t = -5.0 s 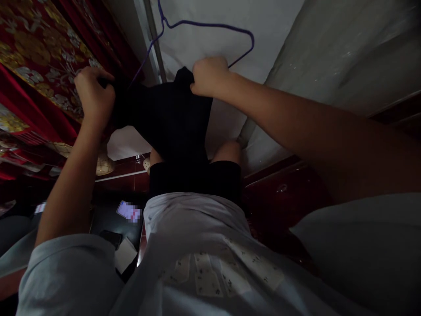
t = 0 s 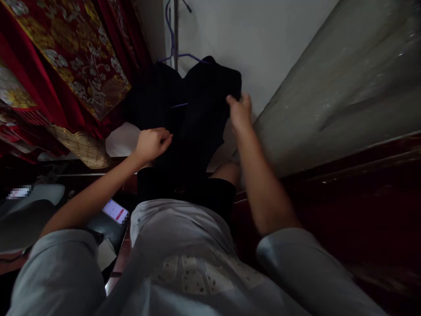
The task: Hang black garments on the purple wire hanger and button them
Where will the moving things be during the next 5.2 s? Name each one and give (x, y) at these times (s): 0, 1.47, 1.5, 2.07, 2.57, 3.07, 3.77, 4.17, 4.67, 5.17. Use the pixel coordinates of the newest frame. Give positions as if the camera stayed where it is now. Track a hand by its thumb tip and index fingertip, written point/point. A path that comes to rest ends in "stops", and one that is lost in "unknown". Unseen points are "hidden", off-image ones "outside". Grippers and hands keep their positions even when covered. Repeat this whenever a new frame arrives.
black short-sleeved shirt: (187, 118) (185, 116) (185, 117) (182, 116) (185, 122) (174, 112) (182, 133) (168, 156) (170, 145) (171, 142)
left hand: (171, 137)/(163, 145) (188, 143)/(185, 149) (188, 143)/(185, 149) (195, 149)/(193, 153) (181, 61)/(177, 61) (124, 27)/(124, 25) (143, 139)/(145, 141) (163, 117)/(163, 120) (161, 146)/(152, 155) (132, 130)/(127, 134)

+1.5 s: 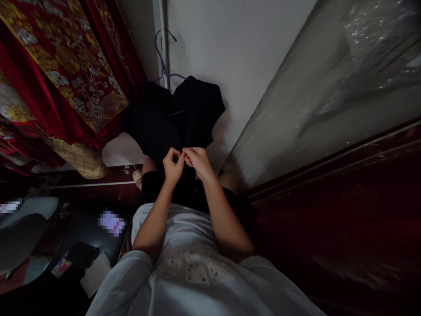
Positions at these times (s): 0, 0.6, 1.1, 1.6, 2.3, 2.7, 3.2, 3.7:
black short-sleeved shirt: (179, 127) (176, 127) (179, 132) (169, 123) (176, 142) (164, 164) (166, 154) (167, 150)
left hand: (182, 151)/(180, 157) (190, 157)/(188, 161) (173, 80)/(170, 80) (123, 53)/(122, 51) (140, 148)/(141, 150) (159, 128)/(158, 131) (157, 155)/(148, 163) (129, 140)/(124, 144)
right hand: (182, 148)/(181, 156) (179, 81)/(181, 86) (179, 75)/(179, 90) (171, 124)/(173, 130) (182, 145)/(186, 147) (163, 151)/(160, 148) (159, 128)/(160, 124) (181, 115)/(180, 114)

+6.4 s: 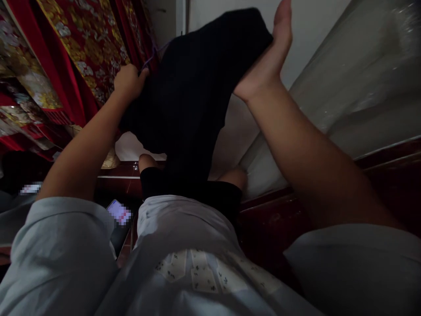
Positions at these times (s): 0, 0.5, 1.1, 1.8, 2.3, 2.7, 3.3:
black short-sleeved shirt: (191, 97) (152, 138) (173, 133) (191, 117) (187, 126) (184, 122) (187, 123)
purple wire hanger: (158, 54) (136, 85) (176, 91) (198, 66) (186, 80) (189, 83) (189, 83)
left hand: (147, 68)/(140, 83) (164, 68)/(165, 95) (144, 52)/(149, 55) (174, 128)/(179, 110) (177, 139)/(171, 145) (184, 148)/(177, 153) (186, 143)/(179, 136)

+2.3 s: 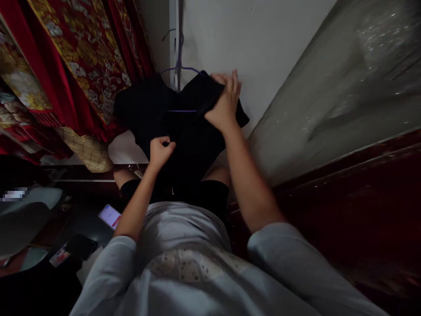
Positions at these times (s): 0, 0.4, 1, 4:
black short-sleeved shirt: (181, 130) (178, 126) (181, 127) (177, 138)
left hand: (172, 143)/(166, 149) (179, 151)/(172, 157) (181, 147)/(174, 140) (156, 139)/(155, 135)
right hand: (206, 108)/(209, 82) (182, 151)/(184, 160) (188, 159)/(189, 164) (183, 133)/(184, 138)

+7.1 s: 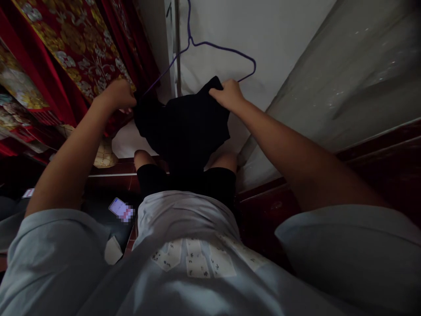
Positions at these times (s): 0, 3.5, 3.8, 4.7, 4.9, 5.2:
black short-sleeved shirt: (185, 130) (176, 108) (177, 104) (179, 93) (182, 92) (184, 86)
purple wire hanger: (194, 67) (143, 21) (144, 24) (150, 34) (151, 39) (163, 21)
left hand: (132, 104)/(133, 110) outside/(153, 31) unknown
right hand: (210, 89)/(213, 95) (176, 75)/(170, 58) (157, 120)/(164, 112) (224, 12)/(207, 35) (233, 2)/(210, 27) (251, 1)/(228, 17)

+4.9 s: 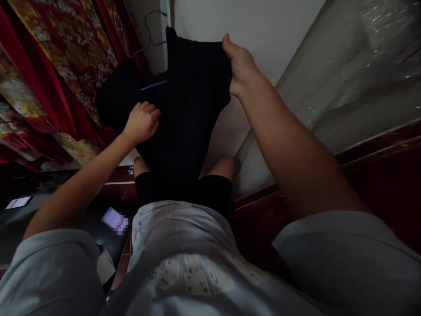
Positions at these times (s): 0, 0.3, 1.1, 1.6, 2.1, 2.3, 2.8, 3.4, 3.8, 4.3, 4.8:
black short-sleeved shirt: (179, 105) (180, 100) (186, 127) (185, 126) (186, 127) (186, 127) (184, 127) (178, 130) (179, 125) (181, 127) (171, 132)
purple wire hanger: (153, 61) (164, 49) (175, 86) stops
left hand: (158, 120)/(162, 116) (161, 123)/(169, 122) (183, 154)/(191, 148) (183, 157)/(191, 153) (184, 158)/(192, 155) (184, 157)/(192, 154) (185, 159)/(183, 153) (181, 158)/(181, 160) (189, 151)/(189, 152) (176, 86)/(175, 90) (135, 138)/(141, 143)
right hand: (223, 33)/(204, 52) (237, 33)/(219, 45) (188, 147)/(188, 153) (184, 157)/(182, 158) (186, 154)/(187, 157) (186, 154)/(187, 157) (184, 156)/(186, 161) (180, 121)/(181, 128) (187, 80)/(181, 92) (182, 99)/(182, 108) (180, 142)/(182, 150)

